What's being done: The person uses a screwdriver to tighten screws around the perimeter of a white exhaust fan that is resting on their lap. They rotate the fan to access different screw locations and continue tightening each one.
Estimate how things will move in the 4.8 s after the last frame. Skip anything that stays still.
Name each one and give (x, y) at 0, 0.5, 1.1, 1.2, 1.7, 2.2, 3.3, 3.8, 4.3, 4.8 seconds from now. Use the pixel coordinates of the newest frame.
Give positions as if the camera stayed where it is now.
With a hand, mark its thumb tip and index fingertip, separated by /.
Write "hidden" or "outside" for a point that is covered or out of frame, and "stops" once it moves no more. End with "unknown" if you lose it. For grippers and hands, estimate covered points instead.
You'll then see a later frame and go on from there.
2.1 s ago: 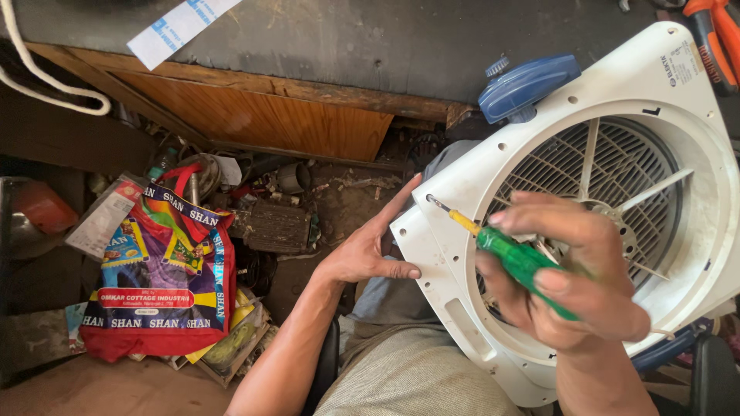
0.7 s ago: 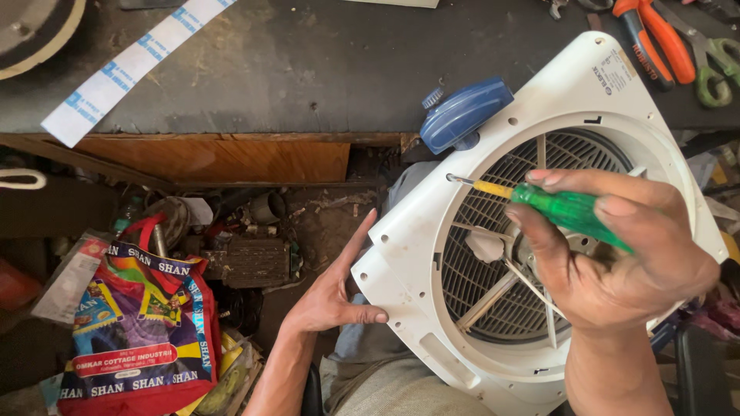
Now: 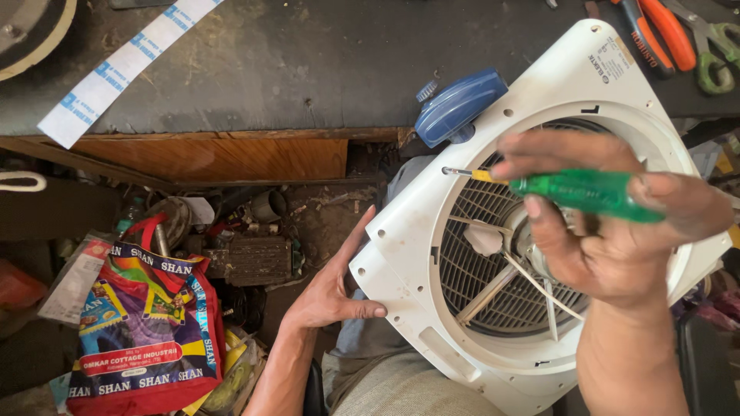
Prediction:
white exhaust fan: (553, 231) (550, 230) (542, 229) (542, 228) (540, 224) (534, 226) (539, 260) (531, 260) (536, 260) (537, 265)
green and yellow screwdriver: (541, 186) (540, 197) (535, 188) (525, 180) (513, 186) (510, 184) (516, 213) (513, 214) (508, 216) (502, 180)
left hand: (387, 321)/(371, 210) (386, 319)/(371, 210) (386, 317)/(370, 208) (386, 315)/(370, 208) (386, 314)/(370, 207) (384, 312)/(370, 204) (355, 305)/(369, 214) (358, 298)/(366, 214) stops
right hand: (520, 203)/(587, 173) (523, 196)/(598, 167) (595, 174)/(589, 146) (603, 188)/(592, 155) (514, 200)/(541, 155) (507, 231)/(492, 198) (498, 195)/(532, 171) (503, 213)/(548, 183) (590, 210)/(576, 186) (510, 165)/(525, 150)

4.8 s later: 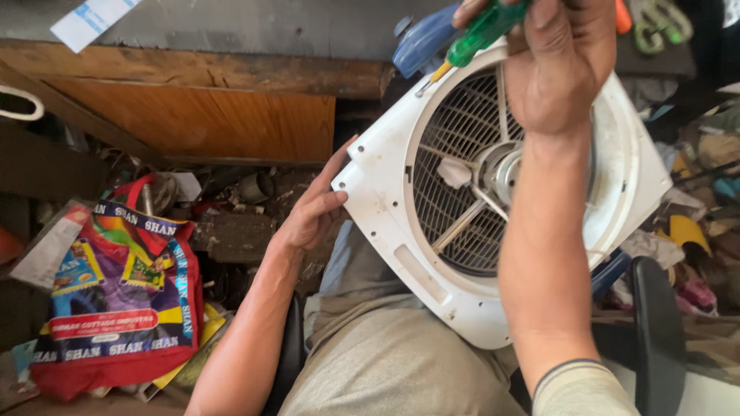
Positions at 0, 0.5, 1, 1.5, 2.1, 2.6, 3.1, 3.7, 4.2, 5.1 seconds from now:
white exhaust fan: (504, 171) (505, 174) (500, 175) (503, 172) (500, 173) (500, 171) (501, 162) (504, 154) (487, 133) (465, 122)
green and yellow screwdriver: (468, 46) (480, 46) (467, 48) (467, 45) (469, 47) (468, 46) (466, 42) (471, 41) (487, 77) (486, 72)
left hand: (342, 197)/(353, 139) (341, 198)/(353, 142) (341, 194)/(353, 140) (339, 192)/(352, 138) (342, 194)/(349, 141) (343, 193)/(352, 139) (350, 196)/(353, 133) (409, 195)/(345, 114) (382, 181)/(317, 123) (378, 179)/(326, 120)
right hand: (473, 24)/(487, 17) (504, 68)/(490, 51) (438, 67)/outside (461, 50)/outside (451, 50)/outside (450, 43)/outside (448, 65)/outside (457, 61)/(472, 24) (495, 97)/(486, 50) (481, 85)/(487, 35)

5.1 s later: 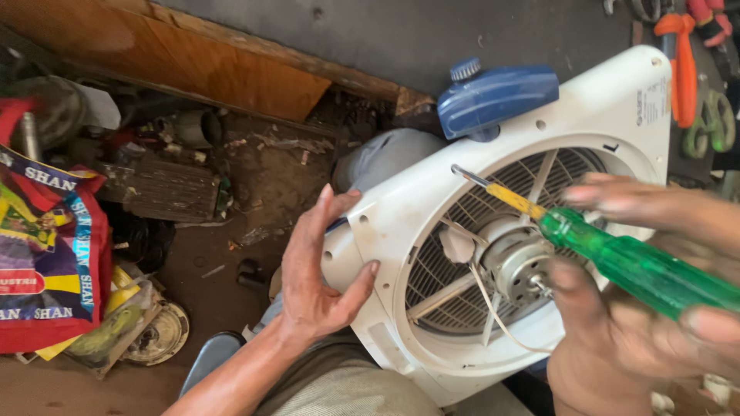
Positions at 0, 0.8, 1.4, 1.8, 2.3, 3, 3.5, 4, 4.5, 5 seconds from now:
white exhaust fan: (511, 248) (519, 247) (518, 258) (520, 260) (520, 246) (527, 286) (524, 320) (519, 321) (503, 288) (482, 268)
green and yellow screwdriver: (580, 237) (585, 244) (569, 245) (686, 313) (422, 310) (447, 357) (419, 401) (420, 399) outside outside
left hand: (374, 262)/(325, 189) (369, 263)/(331, 186) (363, 268)/(328, 188) (360, 266)/(325, 186) (326, 205)/(368, 196) (339, 274)/(390, 247) (356, 318)/(398, 273) (338, 281)/(376, 254) (317, 267)/(361, 227) (283, 229)/(344, 195)
right hand: (563, 243)/(607, 194) (575, 238)/(629, 221) (563, 247)/(561, 211) (608, 282)/(615, 238) (385, 333)/(422, 281) (416, 354)/(445, 321) (377, 411)/(445, 351) (373, 405)/(424, 349) outside/(471, 397) outside/(490, 410)

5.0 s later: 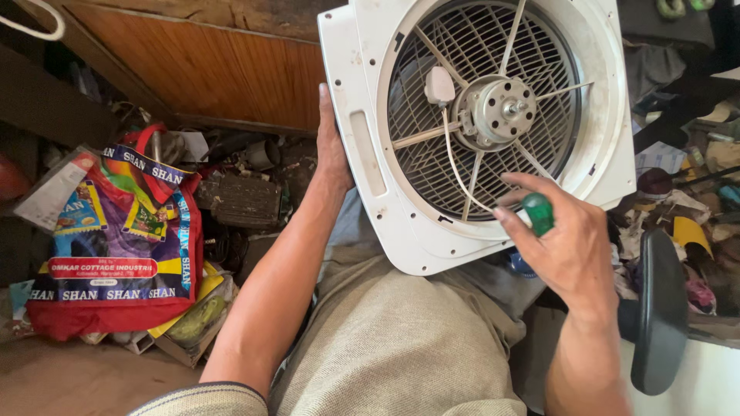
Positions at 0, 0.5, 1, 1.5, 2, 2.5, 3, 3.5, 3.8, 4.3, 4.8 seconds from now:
white exhaust fan: (486, 110) (491, 116) (487, 120) (487, 115) (488, 120) (485, 119) (485, 118) (478, 115) (486, 116) (466, 107) (473, 111)
green and yellow screwdriver: (534, 214) (600, 240) (661, 287) (561, 299) (500, 309) (490, 299) (489, 299) (655, 273) (545, 238) (725, 285) (624, 284)
left hand: (321, 94)/(364, 83) (324, 91)/(366, 79) (324, 92)/(365, 78) (321, 92)/(356, 74) (322, 97)/(361, 79) (318, 91)/(359, 78) (318, 92)/(357, 78) (311, 91)/(354, 74) (310, 86)/(344, 68) (304, 83)/(326, 57) (336, 94)/(325, 66)
right hand: (497, 211)/(505, 172) (608, 222)/(614, 215) (656, 298)/(715, 307) (541, 312)/(599, 303) (494, 322)/(505, 322) (477, 312)/(491, 309) (469, 320)/(478, 331) (620, 266)/(622, 238) (546, 253)/(536, 222) (701, 308)/outside (626, 297)/(682, 294)

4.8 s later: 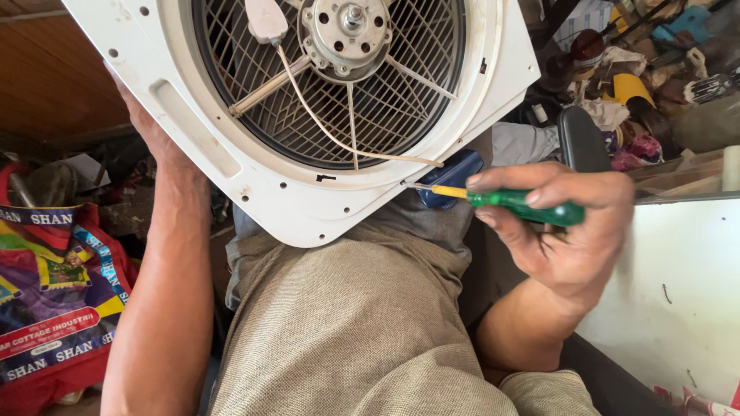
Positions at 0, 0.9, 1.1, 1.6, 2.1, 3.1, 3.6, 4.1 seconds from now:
green and yellow screwdriver: (488, 199) (435, 223) (449, 215) (427, 238) (451, 230) (447, 218) (447, 217) (429, 210)
left hand: (160, 78)/(133, 47) (157, 79)/(128, 47) (154, 76)/(128, 46) (148, 80)/(129, 48) (139, 81)/(142, 47) (157, 79)/(132, 49) (122, 79)/(136, 42) (118, 74)/(152, 37)
right hand: (492, 212)/(546, 190) (440, 253)/(449, 231) (432, 224)/(471, 199) (407, 263)/(414, 238) (495, 259)/(485, 241) (486, 258)/(469, 237) (487, 239)/(472, 233) (479, 237)/(475, 228)

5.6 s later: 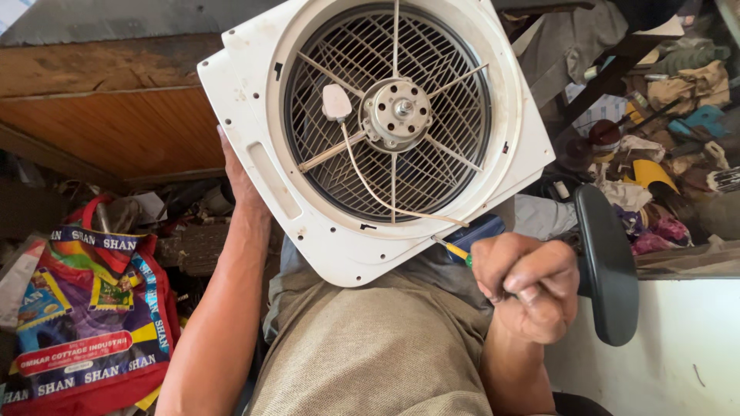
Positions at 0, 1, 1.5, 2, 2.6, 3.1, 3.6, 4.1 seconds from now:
green and yellow screwdriver: (472, 261) (478, 267) (493, 272) (492, 269) (486, 262) (488, 264) (482, 262) (488, 272)
right hand: (528, 284)/(525, 277) (539, 300)/(528, 280) (542, 296)/(530, 280) (516, 307)/(521, 287) (488, 304)/(491, 287) (522, 319)/(509, 306) (524, 313)/(517, 300) (507, 298)/(505, 284)

